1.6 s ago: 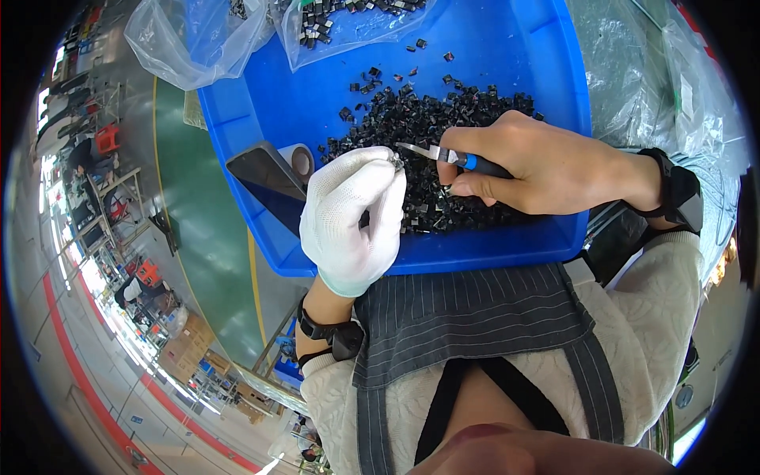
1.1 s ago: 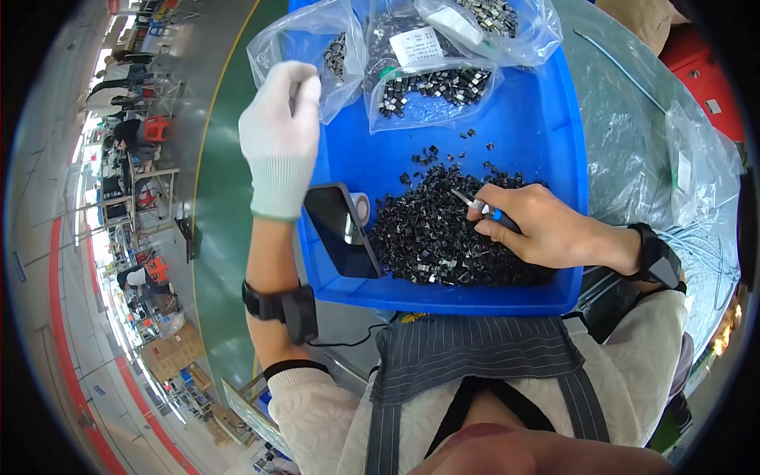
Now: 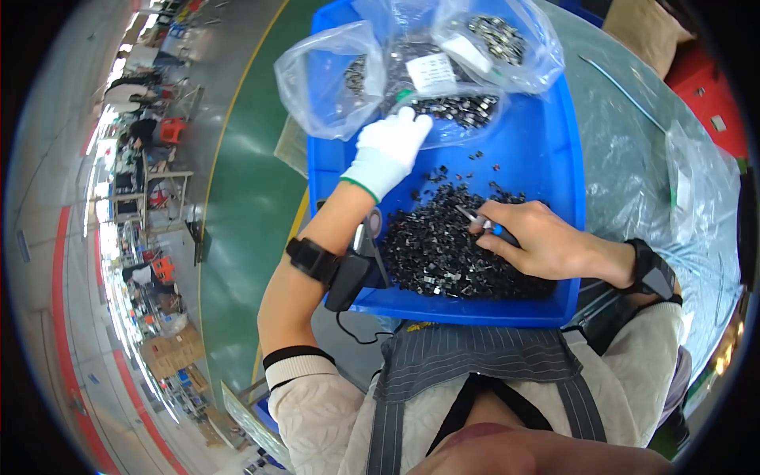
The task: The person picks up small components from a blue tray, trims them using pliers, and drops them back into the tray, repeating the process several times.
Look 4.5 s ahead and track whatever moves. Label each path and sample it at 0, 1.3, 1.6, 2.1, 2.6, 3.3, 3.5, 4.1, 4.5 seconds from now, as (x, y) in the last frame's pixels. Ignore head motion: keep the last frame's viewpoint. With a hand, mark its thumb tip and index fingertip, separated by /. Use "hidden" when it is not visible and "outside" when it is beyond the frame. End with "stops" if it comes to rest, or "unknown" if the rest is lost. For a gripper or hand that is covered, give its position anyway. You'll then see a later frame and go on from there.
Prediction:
blue and black cutting pliers: (492, 227) (509, 221) (513, 222) (514, 224) (517, 227) (508, 232) stops
left hand: (411, 138)/(419, 124) (470, 217)/(468, 179) (474, 225)/(477, 185) (473, 226)/(480, 188) (475, 222)/(484, 189) (449, 212)/(455, 199) (450, 210)/(455, 196) (459, 215)/(462, 199) (463, 215)/(468, 205)
right hand: (486, 245)/(486, 227) (499, 239)/(490, 208) (499, 242)/(488, 205) (498, 243)/(490, 205) (500, 243)/(498, 219) (492, 253)/(491, 240) stops

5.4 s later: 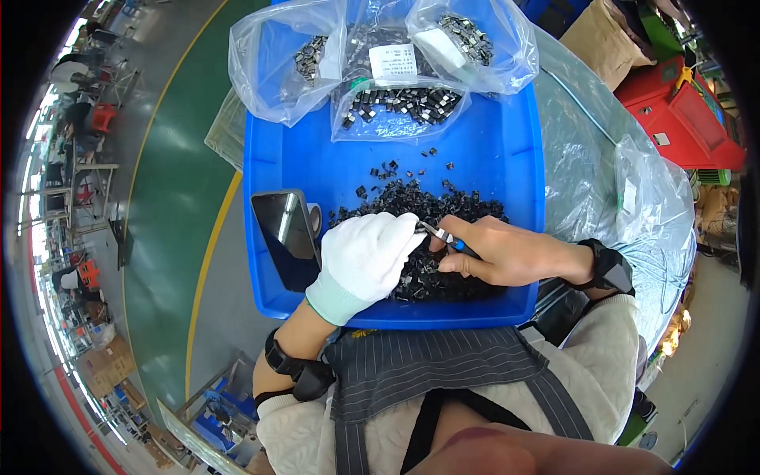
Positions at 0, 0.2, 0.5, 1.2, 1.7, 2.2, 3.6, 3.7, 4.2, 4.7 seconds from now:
blue and black cutting pliers: (454, 242) (450, 235) (456, 238) (458, 233) (469, 219) (477, 192) (464, 223) stops
left hand: (414, 236)/(410, 222) (413, 221)/(418, 202) (411, 217)/(434, 199) (415, 233)/(424, 192) (410, 237)/(417, 205) (362, 110)/(365, 99) (421, 212)/(422, 173) (423, 214)/(424, 175) (431, 210)/(434, 178) (430, 211)/(429, 172)
right hand: (443, 266)/(443, 248) (439, 261)/(439, 244) (442, 264)/(443, 249) (445, 256)/(441, 230) (453, 233)/(448, 208) (453, 207)/(448, 184) (450, 236)/(439, 204) (451, 234)/(440, 200) (454, 236)/(441, 199) (450, 240)/(438, 194)

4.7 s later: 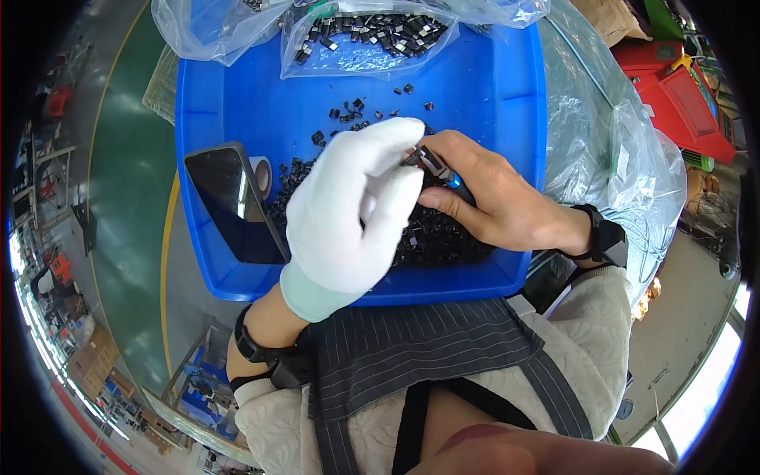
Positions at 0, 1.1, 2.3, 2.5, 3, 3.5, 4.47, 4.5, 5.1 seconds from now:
blue and black cutting pliers: (449, 177) (449, 178) (449, 177) (448, 178) (446, 176) (425, 184) stops
small metal and black connector: (412, 159) (413, 161) (412, 157) (414, 157) (395, 157) (377, 156) (375, 155) (374, 155) (384, 162)
left hand: (405, 167)/(404, 117) (405, 176)/(419, 128) (403, 173)/(421, 124) (403, 172)/(420, 125) (405, 165)/(409, 114) (370, 163)/(366, 143) (370, 165)/(362, 138) (369, 165)/(362, 138) (372, 169)/(368, 142)
right hand: (427, 200)/(412, 144) (427, 204)/(413, 150) (426, 202)/(414, 148) (426, 203)/(417, 151) (428, 193)/(435, 166) (417, 212)/(411, 196) (413, 214)/(403, 188) stops

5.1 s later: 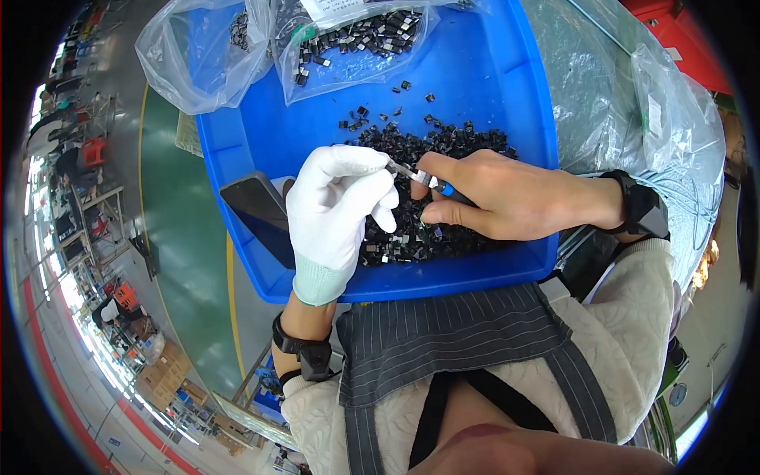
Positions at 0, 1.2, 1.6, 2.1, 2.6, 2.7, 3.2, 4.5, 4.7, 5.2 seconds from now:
small metal and black connector: (391, 167) (399, 185) (383, 176) (388, 182) (382, 177) (383, 179) (388, 182) stops
left hand: (380, 177)/(371, 152) (387, 193)/(401, 152) (386, 191)/(377, 150) (394, 194)/(385, 156) (383, 190)/(380, 153) (384, 191)/(379, 153) (390, 193)/(388, 158) (384, 190)/(389, 156) (388, 192)/(388, 156) (398, 194)/(391, 158)
right hand: (429, 212)/(422, 186) (434, 224)/(429, 198) (450, 183)/(427, 148) (458, 178)/(442, 154) (444, 187)/(432, 156) (445, 182)/(429, 148) (452, 189)/(437, 160) (447, 204)/(439, 177) (450, 189)/(437, 162) (462, 172)/(445, 151)

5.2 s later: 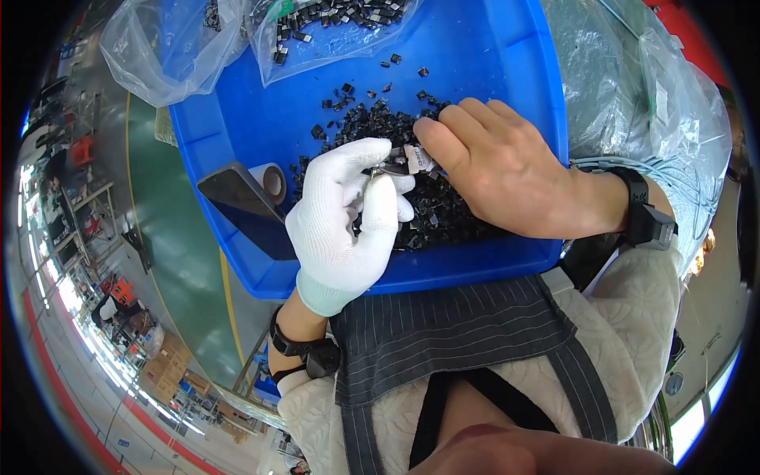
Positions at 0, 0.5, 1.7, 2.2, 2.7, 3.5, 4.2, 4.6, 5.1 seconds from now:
blue and black cutting pliers: (437, 164) (436, 176) (435, 172) (433, 166) (435, 163) (436, 181) (442, 193) stops
left hand: (384, 182)/(375, 142) (370, 182)/(370, 143) (379, 182)/(376, 146) (369, 182)/(368, 141) (378, 179)/(373, 141) (367, 176)/(372, 139) (365, 194)/(365, 125) (372, 193)/(370, 124) (373, 182)/(380, 130)
right hand: (456, 154)/(436, 132) (440, 185)/(429, 156) (451, 172)/(424, 136) (444, 173)/(420, 134) (452, 156)/(421, 123) (436, 200)/(412, 160) (433, 222)/(418, 205) (435, 233)/(423, 212) (432, 224)/(421, 195)

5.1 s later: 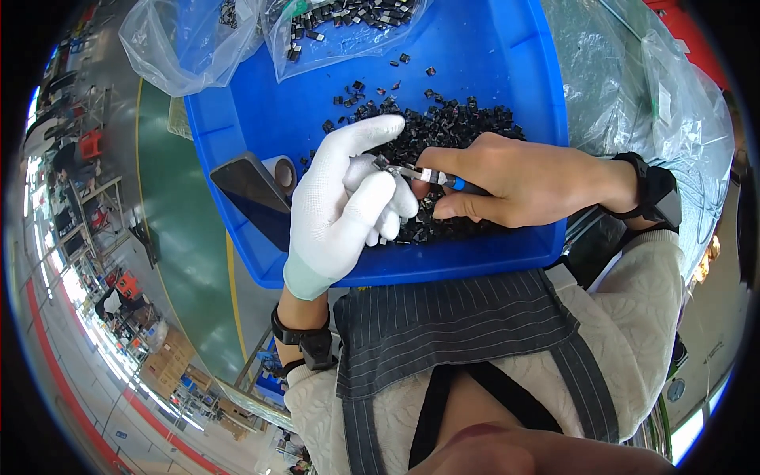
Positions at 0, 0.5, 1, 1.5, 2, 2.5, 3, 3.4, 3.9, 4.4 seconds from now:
blue and black cutting pliers: (450, 180) (452, 178) (450, 184) (437, 171) (442, 174) (452, 184) (481, 186) (606, 74) (572, 24) (585, 12)
small metal and black connector: (385, 165) (391, 169) (396, 174) (383, 158) (366, 164) (383, 164) hidden hidden hidden hidden
left hand: (382, 171)/(390, 125) (389, 172)/(385, 162) (383, 181)/(394, 187) (376, 169)/(374, 160) (363, 175)/(347, 164) (384, 175)/(368, 165) (293, 140)/(281, 124) (241, 27)/(242, 18) (331, 48)/(333, 39) (370, 121)/(374, 98)
right hand: (438, 214)/(428, 188) (437, 213)/(423, 188) (441, 211)/(427, 182) (426, 207)/(420, 184) (430, 204)/(423, 185) (442, 211)/(420, 195) (487, 183)/(467, 150) (581, 88)/(558, 62) (557, 17)/(556, 13) (568, 10)/(565, 3)

